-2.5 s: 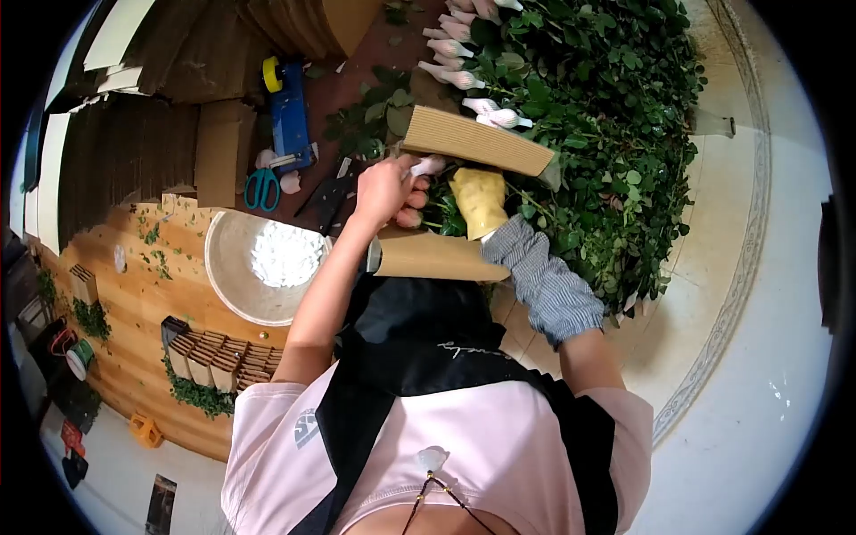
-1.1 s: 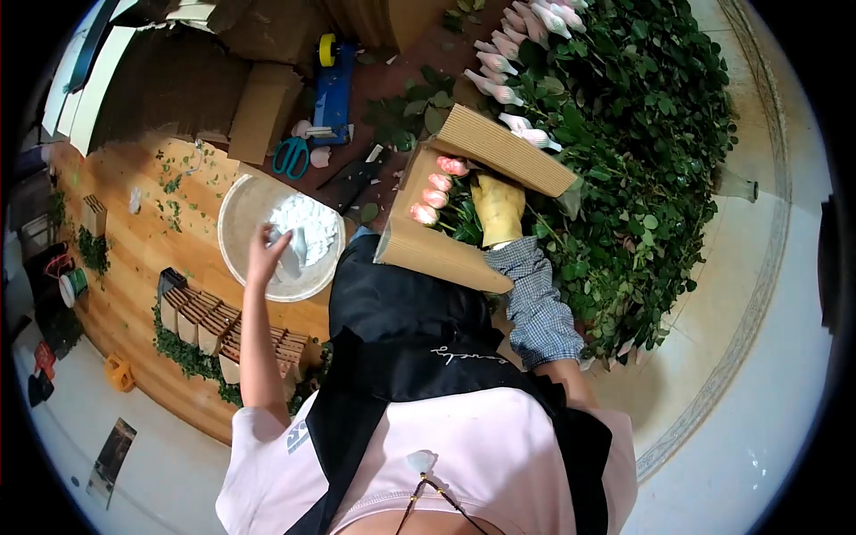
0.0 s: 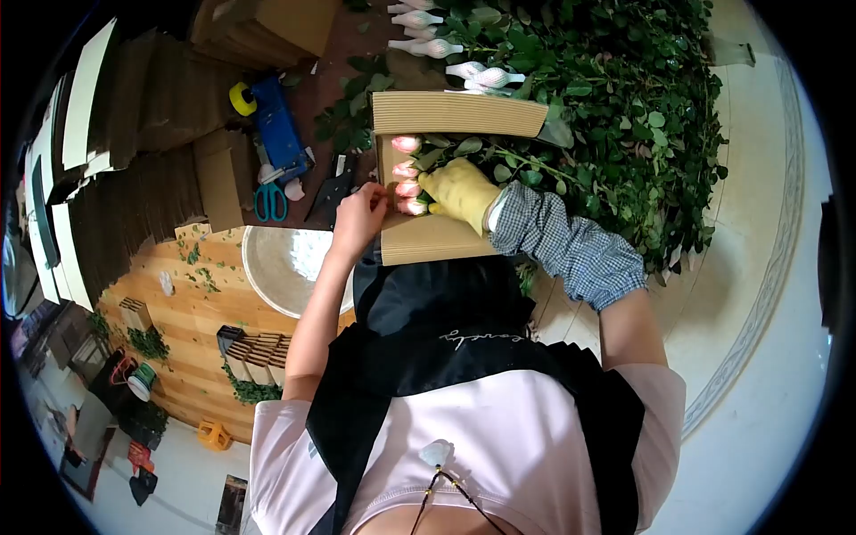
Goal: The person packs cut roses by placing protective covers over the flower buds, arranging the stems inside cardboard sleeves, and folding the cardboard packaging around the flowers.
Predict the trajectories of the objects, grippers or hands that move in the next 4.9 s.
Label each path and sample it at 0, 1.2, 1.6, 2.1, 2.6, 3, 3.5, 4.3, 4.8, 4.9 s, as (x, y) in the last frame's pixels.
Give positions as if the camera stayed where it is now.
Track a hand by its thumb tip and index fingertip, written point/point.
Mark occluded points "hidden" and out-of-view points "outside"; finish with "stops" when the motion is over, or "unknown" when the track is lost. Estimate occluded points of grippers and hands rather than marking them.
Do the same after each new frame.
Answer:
bunch of pink roses: (436, 163) (431, 173) (425, 174) (426, 178) (426, 179) (441, 166) (434, 166) hidden hidden hidden
large corrugated cardboard sheet: hidden hidden hidden hidden hidden hidden outside (455, 76) (450, 77) (448, 92)
left hand: (386, 200)/(383, 194) (388, 177)/(389, 171) (409, 164)/(389, 146) (409, 166)/(392, 150) (414, 174)/(422, 182) (415, 175)/(420, 179) (419, 177)/(422, 180) (396, 204)/(388, 211) (462, 149)/(454, 122) (459, 132)/(441, 125)
right hand: (432, 208)/(436, 188) (435, 177)/(441, 165) (430, 175)/(420, 154) (431, 158)/(422, 145) (433, 168)/(419, 151) (395, 133)/(380, 86) outside (447, 199)/(423, 157) (442, 174)/(431, 147) (442, 176)/(427, 147)

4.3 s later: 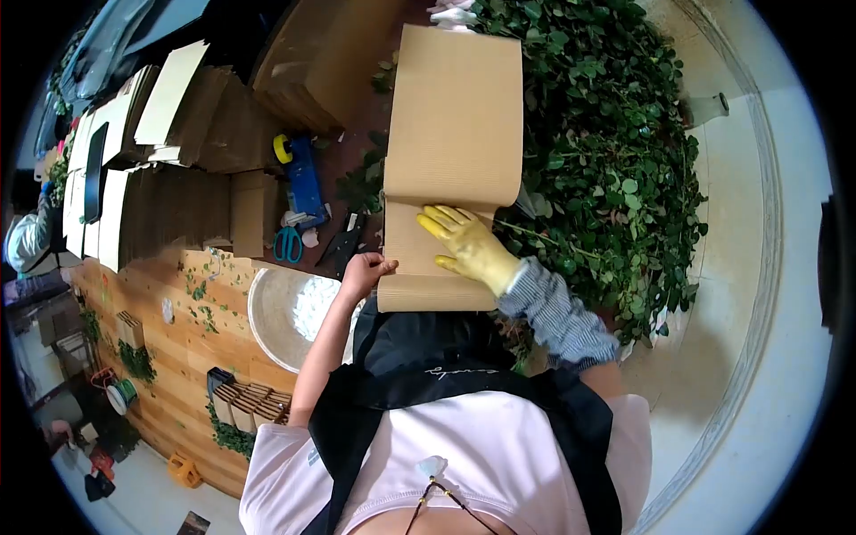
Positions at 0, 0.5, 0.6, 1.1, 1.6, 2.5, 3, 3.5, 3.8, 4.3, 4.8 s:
large corrugated cardboard sheet: (452, 154) (455, 158) (454, 171) (447, 183) (449, 188) (449, 181) (449, 178) (458, 169) (469, 173) stops
small cardboard strip: hidden hidden hidden (250, 202) (253, 200) (412, 239) (413, 232) (420, 231) stops
rose with white bud cover: hidden hidden hidden hidden hidden hidden hidden hidden hidden (662, 205) (468, 259)
left hand: (396, 262)/(389, 269) (450, 211)/(445, 187) (450, 198)/(436, 191) (270, 213)/(252, 209) (262, 223)/(234, 213) (409, 231)/(394, 240) (426, 258)/(416, 250) (426, 258)/(420, 246) (423, 262)/(418, 243) (429, 265)/(420, 245) (410, 228)/(411, 229)
right hand: (437, 255)/(420, 216) (438, 240)/(430, 216) (436, 239)/(426, 214) (444, 265)/(428, 221) (440, 253)/(425, 215) (441, 247)/(440, 237) (428, 237)/(421, 219) (430, 198)/(428, 185) (571, 146)/(566, 122) (672, 197)/(665, 177) (529, 262)/(519, 260)

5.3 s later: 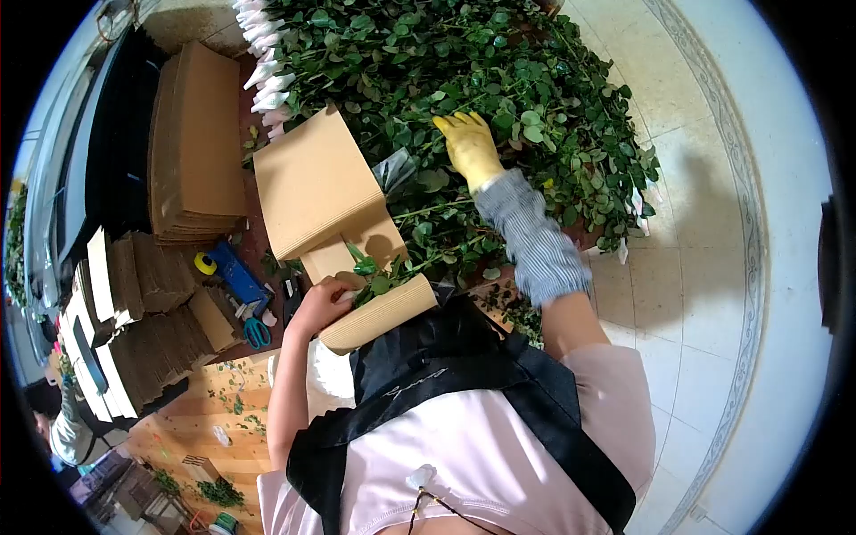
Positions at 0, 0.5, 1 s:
rose with white bud cover: hidden (466, 73) (394, 238)
right hand: (450, 134)/(435, 115) (528, 95)/(521, 79) (437, 233)/(437, 235)

